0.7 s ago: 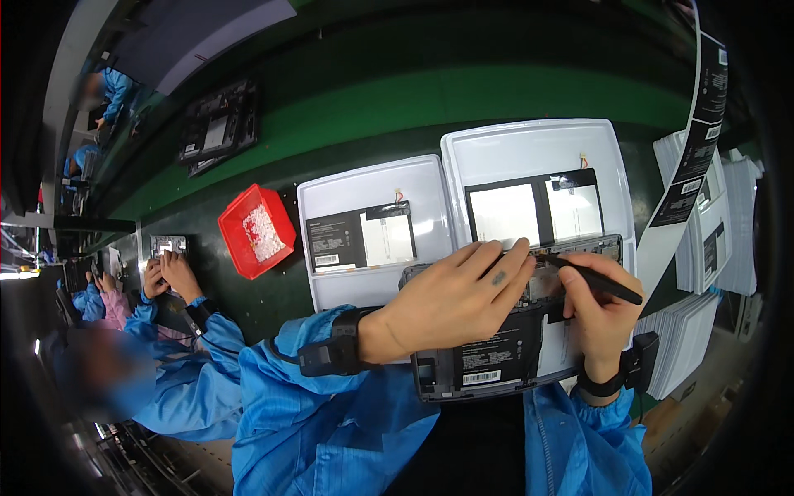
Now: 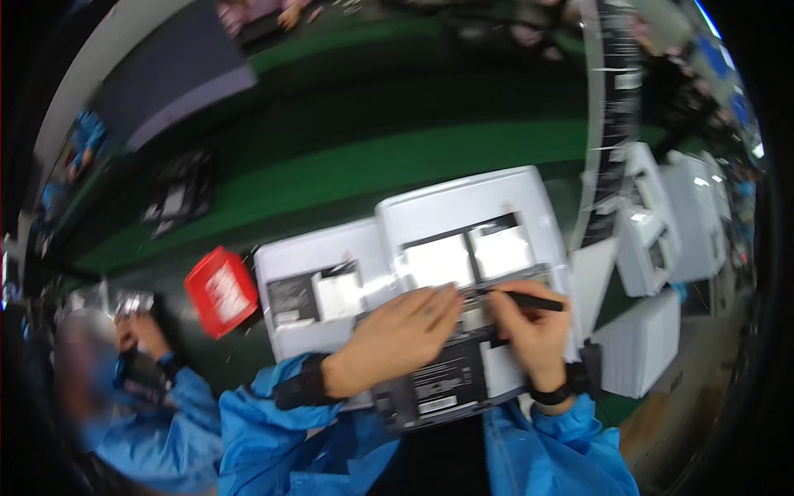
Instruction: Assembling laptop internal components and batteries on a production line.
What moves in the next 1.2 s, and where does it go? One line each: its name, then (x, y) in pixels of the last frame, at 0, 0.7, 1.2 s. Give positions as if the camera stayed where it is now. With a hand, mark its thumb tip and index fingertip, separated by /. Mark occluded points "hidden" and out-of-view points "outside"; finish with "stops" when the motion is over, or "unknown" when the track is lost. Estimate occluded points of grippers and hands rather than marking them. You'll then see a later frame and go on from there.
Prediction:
dark laptop chassis with battery: (463, 347) (430, 273) (334, 156)
black pen-like pry tool: (526, 300) (624, 366) (609, 327)
left hand: (432, 325)/(450, 303) (326, 307)/(342, 276) (285, 158)/(283, 154)
right hand: (491, 301)/(492, 291) (619, 362)/(608, 356) (608, 334)/(612, 320)

